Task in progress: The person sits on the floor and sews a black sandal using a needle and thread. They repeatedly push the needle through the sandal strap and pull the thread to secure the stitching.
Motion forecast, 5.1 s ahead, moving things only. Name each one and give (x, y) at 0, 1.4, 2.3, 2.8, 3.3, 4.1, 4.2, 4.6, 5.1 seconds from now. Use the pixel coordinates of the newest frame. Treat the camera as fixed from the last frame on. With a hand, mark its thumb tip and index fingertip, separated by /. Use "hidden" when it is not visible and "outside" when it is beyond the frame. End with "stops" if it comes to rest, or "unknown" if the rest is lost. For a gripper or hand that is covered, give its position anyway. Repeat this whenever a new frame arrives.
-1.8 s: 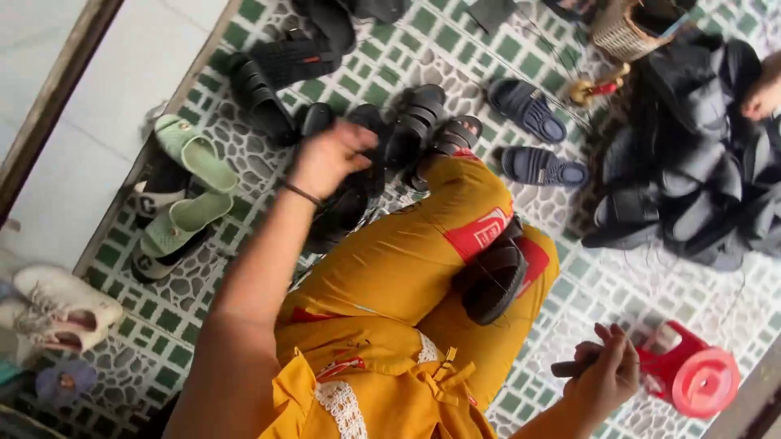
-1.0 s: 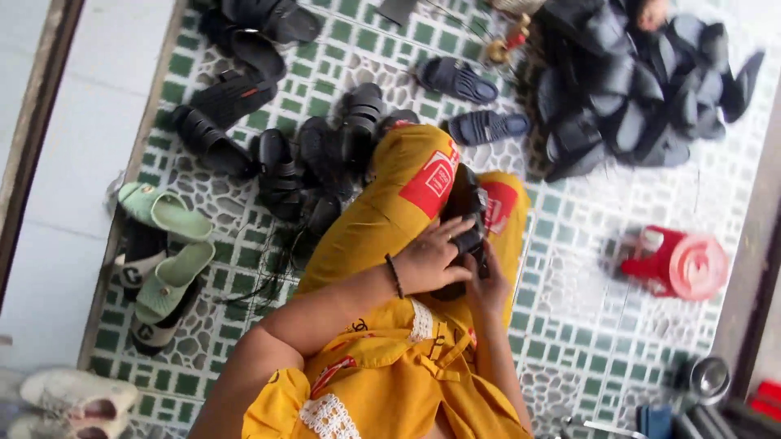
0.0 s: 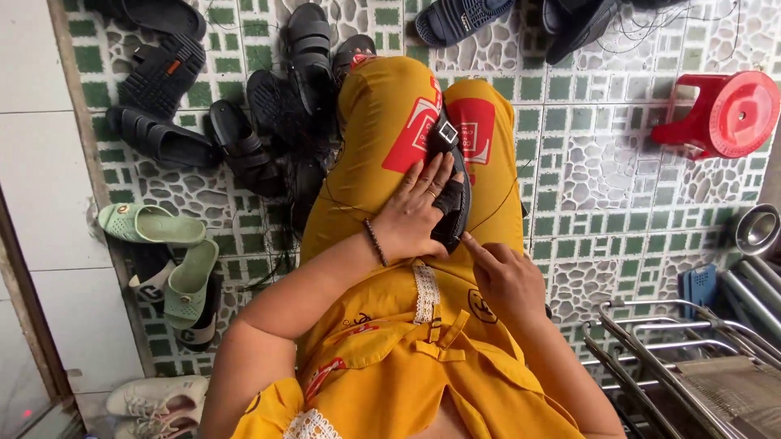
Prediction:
sewing awl with dark handle: (473, 248) (473, 244) (487, 260) (530, 267) (510, 265) (473, 263) (498, 256) (474, 241) (473, 233)
black sewing thread: (491, 216) (500, 216) (496, 216) (490, 225) (494, 230) (501, 237) (525, 242) (493, 214) (495, 204)
left hand: (447, 259)/(457, 177) (454, 233)/(438, 235) (434, 197)/(427, 177) (382, 198)/(375, 178) (360, 186)/(324, 145) (492, 176)/(477, 181) (486, 239)/(465, 226) (265, 172)/(235, 154) (456, 247)/(448, 186)
right hand: (480, 260)/(464, 236) (473, 252)/(471, 243) (479, 259)/(475, 248) (563, 238)/(563, 240) (590, 257)/(605, 245) (483, 226)/(472, 231) (532, 226)/(505, 228) (481, 243)/(472, 229) (483, 247)/(467, 226)

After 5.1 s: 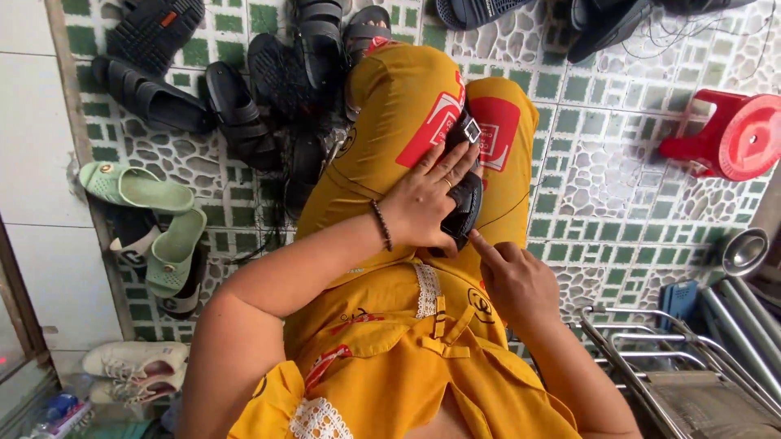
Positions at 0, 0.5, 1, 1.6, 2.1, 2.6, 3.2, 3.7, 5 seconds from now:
sewing awl with dark handle: (476, 244) (470, 243) (471, 243) (481, 248) (499, 266) (469, 255) (624, 352) (467, 272) (474, 237)
black sewing thread: (503, 216) (501, 220) (507, 221) (512, 222) (502, 225) (499, 230) (495, 230) (502, 221) (501, 210)
left hand: (457, 255)/(456, 190) (438, 261)/(432, 250) (440, 252)/(420, 249) (464, 239)/(462, 220) (443, 189)/(434, 177) (456, 244)/(462, 240) (367, 174)/(349, 127) (485, 210)/(495, 210) (454, 253)/(463, 170)
right hand: (485, 259)/(471, 235) (470, 251)/(473, 238) (469, 254)/(476, 248) (490, 259)/(481, 248) (484, 266)/(481, 245) (455, 252)/(453, 244) (649, 342)/(649, 325) (469, 258)/(459, 254) (483, 255)/(468, 234)

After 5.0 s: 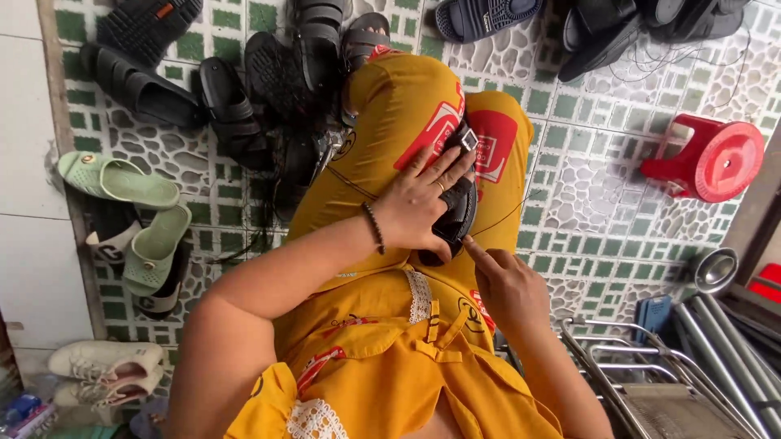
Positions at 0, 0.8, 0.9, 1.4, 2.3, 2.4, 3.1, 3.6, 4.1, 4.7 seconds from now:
sewing awl with dark handle: (471, 246) (469, 249) (472, 247) (505, 265) (477, 258) (525, 285) (488, 263) (466, 266) (490, 258) (474, 245)
black sewing thread: (498, 221) (498, 225) (503, 221) (508, 230) (498, 237) (491, 241) (502, 238) (509, 228) (497, 234) (497, 224)
left hand: (450, 261)/(462, 180) (456, 273)/(440, 264) (456, 250)/(430, 244) (474, 244)/(464, 246) (430, 217)/(437, 230) (368, 171)/(373, 163) (455, 263)/(453, 244) (493, 181)/(492, 191) (283, 138)/(292, 144) (454, 261)/(451, 203)
right hand: (479, 264)/(466, 242) (471, 256)/(468, 244) (475, 258)/(471, 246) (520, 270)/(502, 250) (473, 253)/(469, 244) (575, 268)/(563, 274) (470, 264)/(475, 249) (465, 238)/(458, 238) (500, 255)/(486, 244) (484, 259)/(468, 238)

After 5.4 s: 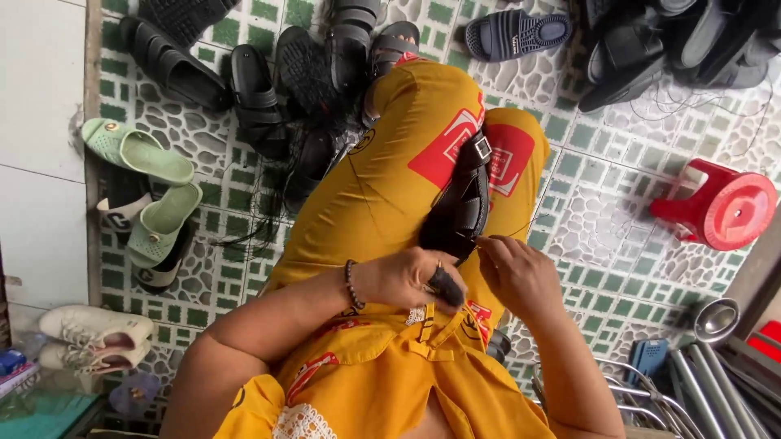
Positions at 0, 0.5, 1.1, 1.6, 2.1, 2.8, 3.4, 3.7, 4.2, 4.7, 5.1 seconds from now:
sewing awl with dark handle: (476, 243) (486, 250) (487, 282) (538, 293) (560, 291) (472, 265) (481, 248) (481, 242) (475, 238) (480, 239) (484, 239)
black sewing thread: (508, 234) (522, 237) (510, 237) (505, 244) (506, 242) (520, 234) (499, 238) (508, 229) (508, 229) (524, 226) (531, 226)
left hand: (462, 303)/(452, 286) (475, 238)/(476, 231) (457, 227)/(450, 210) (373, 145)/(372, 116) (415, 212)/(404, 182) (499, 187)/(508, 182) (299, 145)/(275, 117) (456, 265)/(468, 197) (461, 245)/(446, 217) (460, 244)/(440, 240) (462, 249)/(448, 252)
right hand: (481, 253)/(480, 247) (504, 264)/(492, 247) (489, 257)/(477, 254) (591, 277)/(581, 289) (557, 287)/(567, 277) (494, 232)/(478, 236) (484, 258)/(479, 239) (490, 259)/(479, 238) (478, 245)/(484, 241) (485, 248)/(481, 239) (489, 246)/(485, 236)

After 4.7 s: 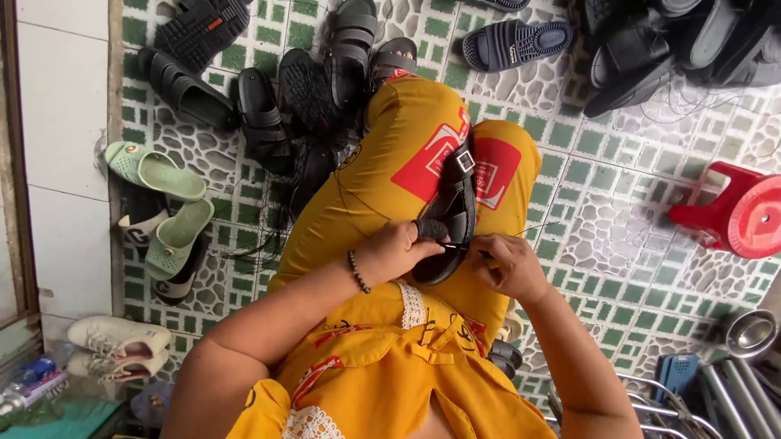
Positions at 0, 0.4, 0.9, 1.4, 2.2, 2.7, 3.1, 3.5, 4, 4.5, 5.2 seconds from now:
sewing awl with dark handle: (470, 249) (470, 249) (471, 248) (468, 247) (478, 258) (482, 275) (468, 266) outside (482, 264) (480, 270) (470, 250)
black sewing thread: (510, 235) (517, 235) (383, 214) (360, 225) (372, 224) (494, 243) (481, 237) (490, 247) (494, 245) (498, 229) (490, 209)
left hand: (447, 253)/(428, 250) (448, 259)/(434, 262) (453, 262)/(439, 264) (433, 270)/(427, 271) (461, 244)/(450, 247) (441, 193)/(439, 194) (436, 227)/(446, 240) (277, 119)/(284, 121) (461, 230)/(470, 234) (502, 224)/(491, 211) (405, 257)/(420, 176)
right hand: (475, 258)/(470, 248) (476, 255)/(472, 246) (475, 255)/(470, 249) (476, 256)/(471, 253) (498, 269)/(484, 254) (475, 266)/(474, 254) (456, 257)/(453, 247) (771, 415)/(758, 420) (478, 269)/(470, 265) (507, 239)/(490, 244) (475, 263)/(464, 241)

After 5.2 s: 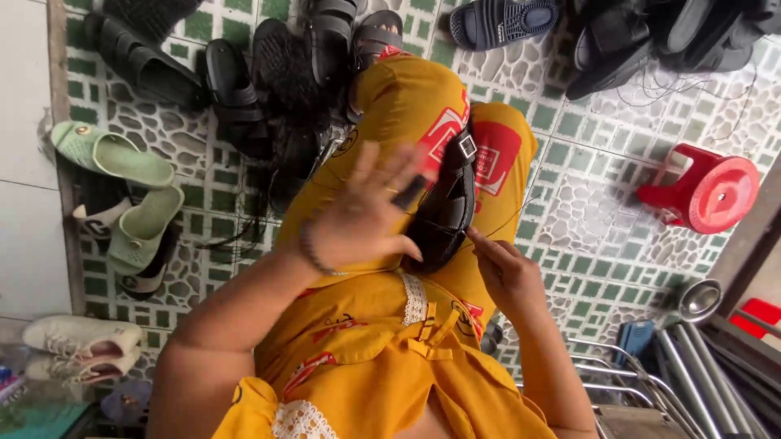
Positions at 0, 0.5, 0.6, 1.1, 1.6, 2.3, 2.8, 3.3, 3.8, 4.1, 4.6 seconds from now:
black sandal with silver buckle: (445, 202) (454, 201) (451, 199) (451, 208) (449, 212) (468, 217) (457, 199) (452, 210) stops
sewing awl with dark handle: (476, 244) (471, 230) (471, 229) (479, 227) (474, 250) (489, 250) (485, 229) (497, 244) (534, 287) (494, 282) (535, 278)
black sewing thread: (498, 227) (498, 227) (498, 227) (429, 215) (361, 203) (405, 221) (374, 198) (357, 204) (490, 249) (486, 245) (484, 239)
left hand: (413, 253)/(432, 171) (457, 255)/(460, 189) (455, 257)/(459, 190) (458, 223)/(457, 185) (447, 249)/(424, 251) (480, 239)/(466, 242) (485, 230)/(477, 238) (471, 225)/(460, 231) (465, 182)/(466, 179) (454, 224)/(449, 212) (323, 129)/(312, 96)
right hand: (480, 256)/(469, 234) (475, 235)/(474, 226) (474, 234)/(476, 227) (478, 236)/(475, 225) (468, 250)/(472, 235) (489, 258)/(485, 242) (504, 232)/(487, 224) (503, 252)/(485, 237) (538, 284)/(533, 244) (500, 253)/(487, 253) (587, 256)/(581, 259)

